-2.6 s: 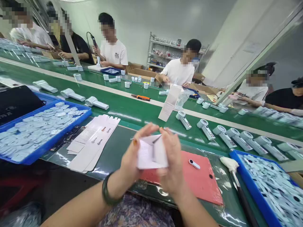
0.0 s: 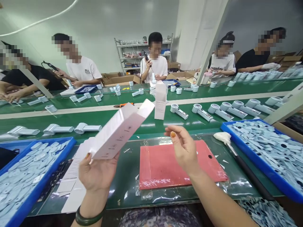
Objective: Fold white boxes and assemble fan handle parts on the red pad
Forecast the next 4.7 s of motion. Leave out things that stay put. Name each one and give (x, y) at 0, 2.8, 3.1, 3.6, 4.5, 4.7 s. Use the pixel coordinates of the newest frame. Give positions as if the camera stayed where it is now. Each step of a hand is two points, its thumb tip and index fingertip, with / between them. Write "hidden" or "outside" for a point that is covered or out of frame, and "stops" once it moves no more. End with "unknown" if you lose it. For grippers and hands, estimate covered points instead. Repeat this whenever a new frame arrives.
white printed cardboard box: (118, 131) (151, 171) (141, 138) (149, 113) (158, 102) (158, 102)
white printed cardboard box: hidden hidden hidden (93, 157) (87, 166) (88, 166)
left hand: (91, 151)/(100, 141) (119, 171)/(112, 144) (118, 155)/(114, 146) (134, 165)/(128, 151) (91, 178)/(86, 165) (88, 187)/(86, 171)
right hand: (173, 133)/(167, 127) (189, 178)/(179, 177) (168, 154)/(166, 142) (145, 120)/(159, 109) (123, 136)/(125, 134) (110, 144)/(108, 144)

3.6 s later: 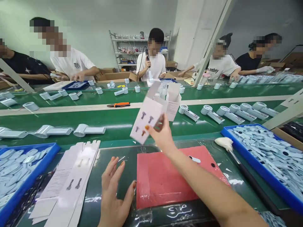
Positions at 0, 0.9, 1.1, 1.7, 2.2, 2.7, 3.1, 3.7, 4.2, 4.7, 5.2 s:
white printed cardboard box: (149, 117) (158, 104) stops
white printed cardboard box: (78, 177) (72, 182) (72, 183) outside outside outside outside (160, 226) (167, 210) (164, 200) (157, 193)
left hand: (131, 181)/(125, 166) (76, 198)/(71, 180) (73, 211)/(70, 189) unknown
right hand: (145, 126)/(159, 113) (118, 143)/(120, 139) (102, 153)/(100, 152) outside outside/(137, 204) (147, 216)/(154, 173) outside/(144, 217) outside/(172, 164) (167, 215)/(175, 182) (168, 205)/(170, 178) outside/(166, 168)

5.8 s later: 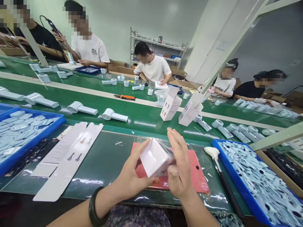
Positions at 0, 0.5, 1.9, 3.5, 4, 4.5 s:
white printed cardboard box: (156, 158) (143, 138) (162, 106) stops
white printed cardboard box: (71, 161) (71, 161) (72, 152) hidden (89, 188) (119, 192)
left hand: (155, 179)/(144, 138) (136, 151)/(117, 135) (86, 154)/(82, 143) unknown
right hand: (171, 177)/(170, 138) (162, 132)/(152, 128) (114, 136)/(114, 130) unknown

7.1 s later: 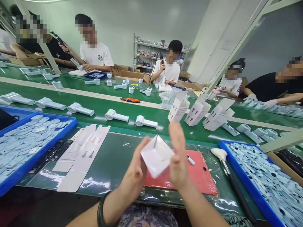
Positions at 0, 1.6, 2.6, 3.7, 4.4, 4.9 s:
white printed cardboard box: (157, 156) (165, 105) (175, 106) stops
white printed cardboard box: (83, 156) (83, 156) (86, 154) (96, 177) outside outside
left hand: (139, 172)/(147, 139) (92, 152)/(85, 144) (90, 157)/(81, 145) (92, 173)/(89, 156) (110, 220)/(114, 195) outside/(120, 198)
right hand: (172, 167)/(168, 131) (160, 113)/(173, 111) (114, 136)/(117, 134) (116, 154)/(113, 153) unknown

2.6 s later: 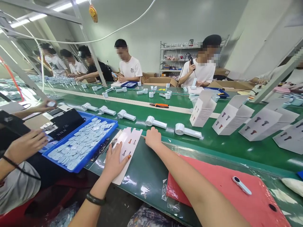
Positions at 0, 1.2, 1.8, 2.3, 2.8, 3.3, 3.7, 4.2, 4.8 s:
white printed cardboard box: (124, 151) (135, 174) outside outside (153, 196) (180, 193) (183, 186) (196, 178) (202, 197)
left hand: (127, 154)/(120, 142) (130, 170)/(127, 154) (148, 222)/(149, 197) outside/(154, 202) (162, 226)/(153, 171) (172, 204)/(178, 180) (187, 196)/(233, 215) unknown
right hand: (146, 138)/(147, 136) (150, 157)/(147, 154) unknown

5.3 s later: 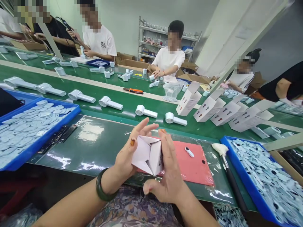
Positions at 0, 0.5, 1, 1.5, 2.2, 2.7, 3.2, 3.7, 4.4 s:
white printed cardboard box: (149, 155) (170, 150) (156, 125) (178, 88) (181, 94) stops
small pale blue cover with black dot: (189, 152) (189, 152) (189, 152) (188, 150) (187, 146) (184, 146) (197, 147) (176, 155) (174, 164)
pale blue fan handle body: (111, 103) (111, 103) (111, 103) (111, 103) (111, 103) (122, 120) (132, 136) (142, 150) (144, 163)
left hand: (136, 144)/(149, 124) (168, 178)/(155, 132) (144, 128)/(140, 120) (153, 132)/(150, 128) (167, 127)/(163, 122) unknown
right hand: (148, 189)/(166, 136) (190, 162)/(179, 122) (158, 141)/(161, 130) (171, 96)/(186, 91) (186, 144)/(190, 142) (180, 146)/(181, 144) (194, 147)/(193, 144) (179, 157)/(176, 155) (172, 170)/(171, 156)

